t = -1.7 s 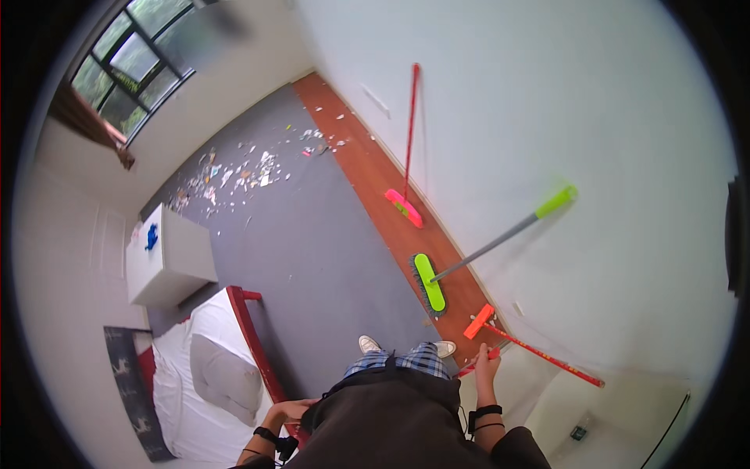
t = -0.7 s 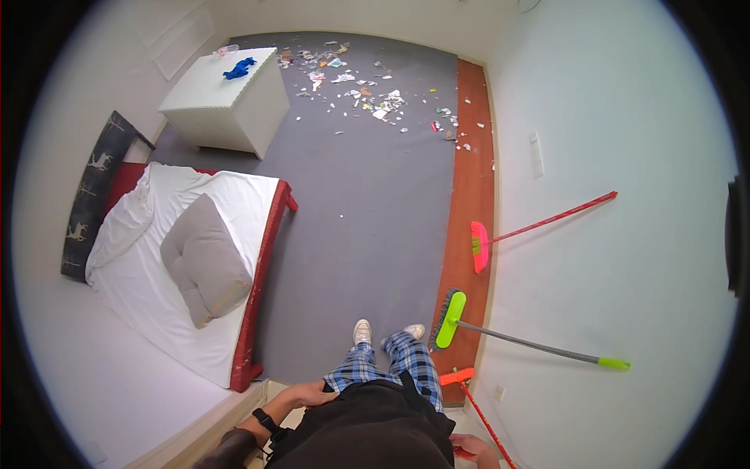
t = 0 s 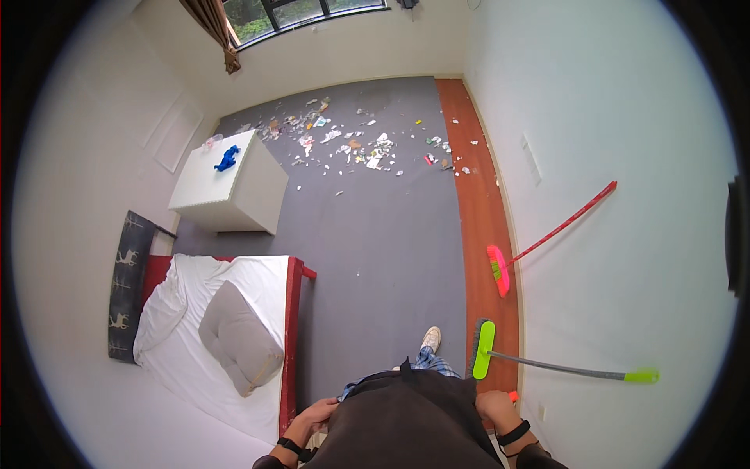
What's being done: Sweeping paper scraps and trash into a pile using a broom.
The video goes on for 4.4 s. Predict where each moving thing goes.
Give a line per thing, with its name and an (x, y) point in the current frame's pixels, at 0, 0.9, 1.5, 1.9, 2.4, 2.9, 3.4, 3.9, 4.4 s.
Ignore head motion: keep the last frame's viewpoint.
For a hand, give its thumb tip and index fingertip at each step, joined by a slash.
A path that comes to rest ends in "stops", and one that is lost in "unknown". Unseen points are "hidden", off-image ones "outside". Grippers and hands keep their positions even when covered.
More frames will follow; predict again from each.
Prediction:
red broom with pink head: (513, 396) hidden hidden hidden hidden hidden (371, 54) (286, 68) (243, 81)
left hand: (344, 403)/(348, 403) (348, 317)/(346, 316) (331, 294)/(334, 284) (320, 251)/(322, 246) (305, 195)/(303, 196) (291, 152)/(292, 152) (280, 141)/(282, 140) (273, 127)/(272, 129) (259, 105)/(260, 110)
right hand: (485, 411)/(483, 408) (460, 305)/(462, 310) (413, 216)/(418, 218) (384, 153)/(385, 156) (372, 125)/(375, 125) (381, 92)/(384, 88) (375, 37)/(372, 33) (302, 41)/(302, 37) (260, 75)/(263, 73)

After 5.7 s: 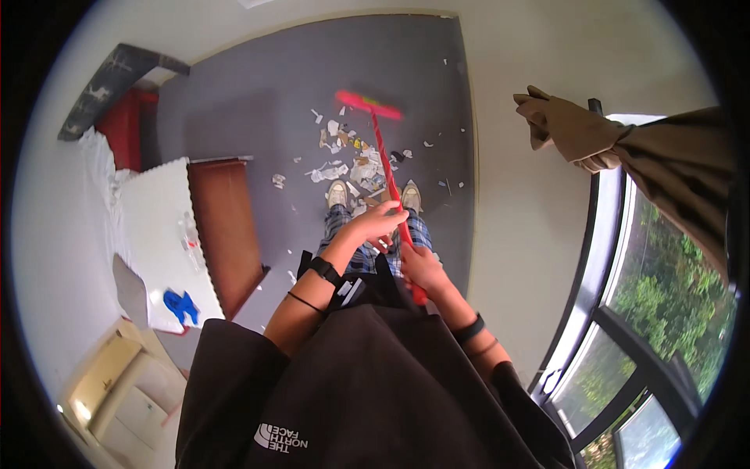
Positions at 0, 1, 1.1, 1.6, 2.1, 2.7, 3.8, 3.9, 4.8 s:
red broom with pink head: (384, 164) (377, 339) (374, 362) (386, 366) (408, 335) (386, 369) (392, 403) (406, 395) (425, 383)
paper scraps and trash: (357, 166) (358, 343) (349, 358) (328, 296) stops
left hand: (408, 216)/(401, 209) (405, 351)/(401, 340) (403, 364)/(398, 354) (418, 370)/(418, 360) (427, 341)/(427, 333) (416, 366)/(415, 360) (424, 397)/(424, 392) (438, 394)/(438, 388) (450, 379)/(452, 375)
right hand: (404, 243)/(404, 261) (405, 370)/(406, 371) (405, 382)/(407, 382) (421, 378)/(427, 386) (425, 358)/(428, 365) (420, 381)/(427, 388) (426, 413)/(431, 420) (439, 409)/(443, 416) (439, 398)/(443, 405)

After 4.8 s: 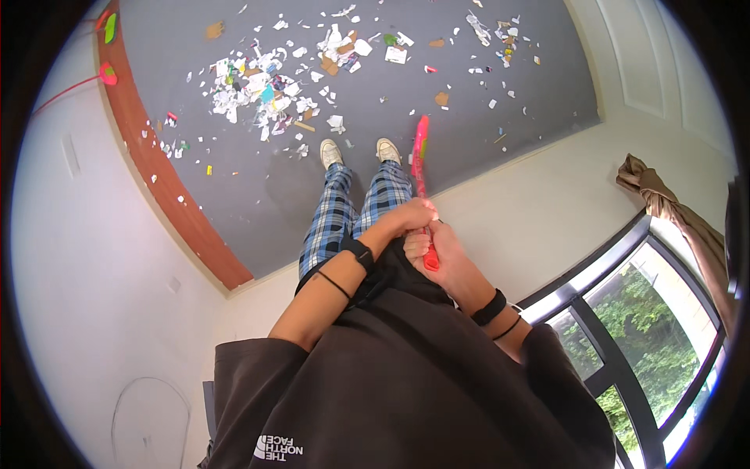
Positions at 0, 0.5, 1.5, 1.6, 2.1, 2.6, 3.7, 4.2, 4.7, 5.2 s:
red broom with pink head: (420, 182) (342, 181) (366, 153) (390, 158) (472, 121) (571, 103) (594, 45) (568, 33) (577, 16) (585, 62)
paper scraps and trash: (275, 84) (240, 103) (279, 87) (279, 87) (279, 87) (279, 87) (279, 87) outside (316, 63) (316, 63)
left hand: (435, 218)/(437, 218) (390, 219)/(390, 224) (399, 213)/(398, 212) (415, 216)/(412, 215) (480, 178)/(479, 179) (570, 152)/(563, 151) (587, 55)/(587, 62) (605, 64)/(603, 72) (617, 44)/(614, 48) (611, 82)/(614, 86)
right hand: (422, 218)/(427, 230) (381, 231)/(383, 252) (394, 231)/(390, 247) (404, 230)/(394, 248) (487, 181)/(481, 199) (574, 163)/(574, 171) (599, 62)/(595, 73) (548, 51)/(548, 56) (545, 28)/(545, 32) (569, 74)/(567, 78)

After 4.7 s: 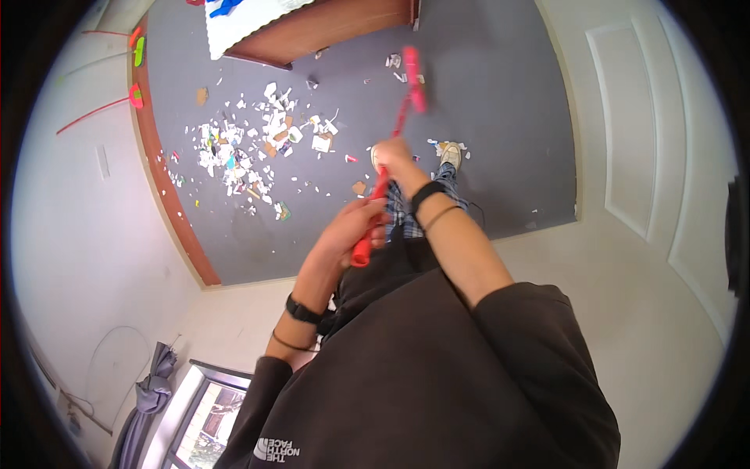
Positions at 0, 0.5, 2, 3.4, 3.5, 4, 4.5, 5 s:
red broom with pink head: (396, 135) (433, 187) (326, 248) (360, 258) (322, 257) (370, 257) (360, 252) (339, 242)
left hand: (382, 201)/(388, 203) (425, 231)/(425, 239) (325, 307)/(327, 313) (342, 305)/(337, 310) (318, 303)/(314, 309) (351, 311)/(351, 317) (343, 307)/(344, 313) (330, 305)/(334, 310)
right hand: (373, 153)/(375, 156) (433, 194)/(430, 198) (331, 240)/(330, 243) (353, 251)/(354, 253) (316, 249)/(317, 252) (365, 245)/(369, 245) (346, 252)/(351, 252) (344, 237)/(348, 239)

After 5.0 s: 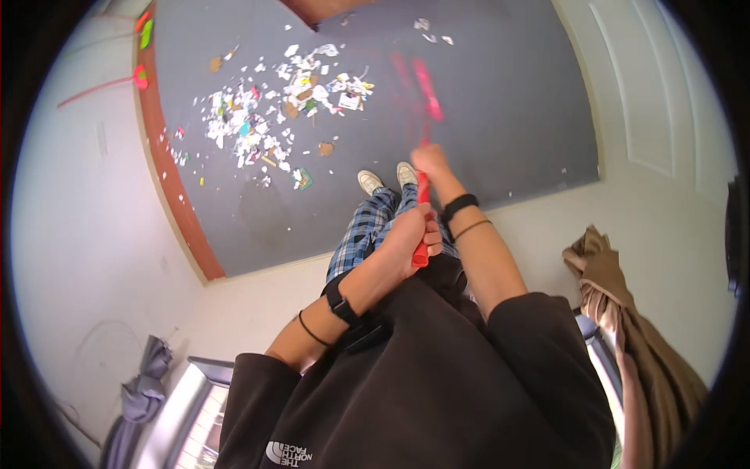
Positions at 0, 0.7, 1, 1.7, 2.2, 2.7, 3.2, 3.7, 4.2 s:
red broom with pink head: (425, 141) (304, 116) (201, 143) (259, 118) (216, 155) (136, 203) (161, 176) (238, 182) (175, 202)
paper scraps and trash: (272, 114) (197, 109) (170, 117) (171, 131) (187, 138) (175, 146) (191, 143) (191, 143) (185, 151)
left hand: (426, 204)/(430, 212) (286, 161)/(287, 167) (195, 172)/(195, 174) (234, 167)/(235, 173) (198, 194)/(198, 199) (135, 222)/(135, 223) (154, 222)/(156, 223) (216, 222)/(215, 227) (159, 235)/(160, 239)
right hand: (417, 154)/(419, 159) (319, 134)/(320, 138) (214, 154)/(217, 156) (270, 136)/(283, 134) (229, 172)/(238, 168) (148, 205)/(150, 206) (177, 181)/(180, 176) (257, 193)/(259, 193) (186, 216)/(193, 215)

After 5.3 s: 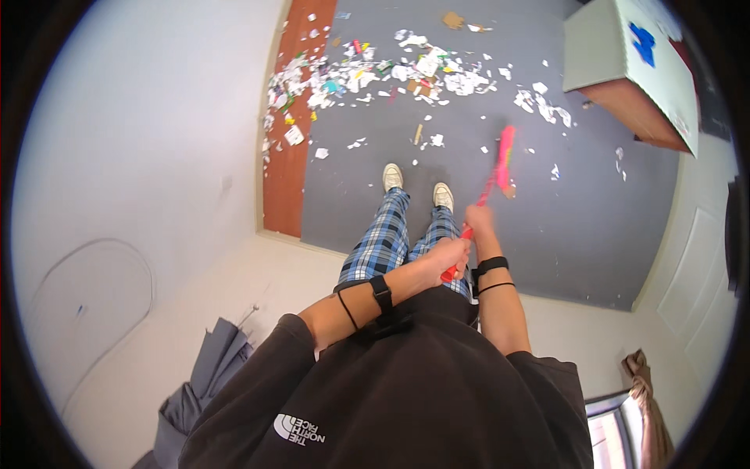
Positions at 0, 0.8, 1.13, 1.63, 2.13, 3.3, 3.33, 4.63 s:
red broom with pink head: (484, 197) (440, 169) (525, 236) (396, 162) (527, 211) (576, 214) (569, 210) (570, 207)
paper scraps and trash: (363, 82) (363, 82) (363, 82) (384, 77) (365, 71) (365, 71) (365, 71) (571, 162)
left hand: (470, 242)/(468, 250) (425, 231)/(424, 245) (497, 265)/(492, 275) (423, 229)/(432, 243) (492, 248)/(492, 261) (576, 265)/(578, 276) (579, 266)/(580, 277) (580, 263)/(583, 273)
right hand: (468, 212)/(468, 209) (432, 188)/(435, 180) (506, 239)/(506, 238) (384, 180)/(382, 177) (493, 216)/(502, 215) (547, 224)/(545, 221) (545, 225)/(543, 221) (539, 214)/(534, 218)

